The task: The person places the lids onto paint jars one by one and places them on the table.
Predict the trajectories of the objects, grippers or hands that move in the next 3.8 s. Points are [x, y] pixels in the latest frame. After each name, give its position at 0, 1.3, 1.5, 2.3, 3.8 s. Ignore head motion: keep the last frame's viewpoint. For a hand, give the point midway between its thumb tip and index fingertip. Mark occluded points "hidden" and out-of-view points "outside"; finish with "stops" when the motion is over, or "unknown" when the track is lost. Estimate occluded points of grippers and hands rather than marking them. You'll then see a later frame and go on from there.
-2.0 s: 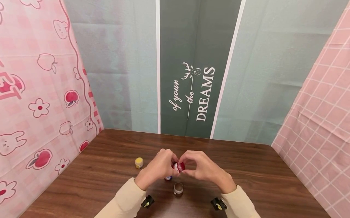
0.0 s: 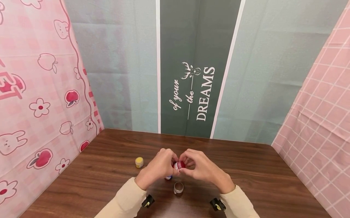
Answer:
small red paint jar with lid: [179, 165] [178, 165] [178, 165] [178, 166] [167, 158]
left hand: [183, 172] [183, 172] [182, 172] [182, 172] [171, 163]

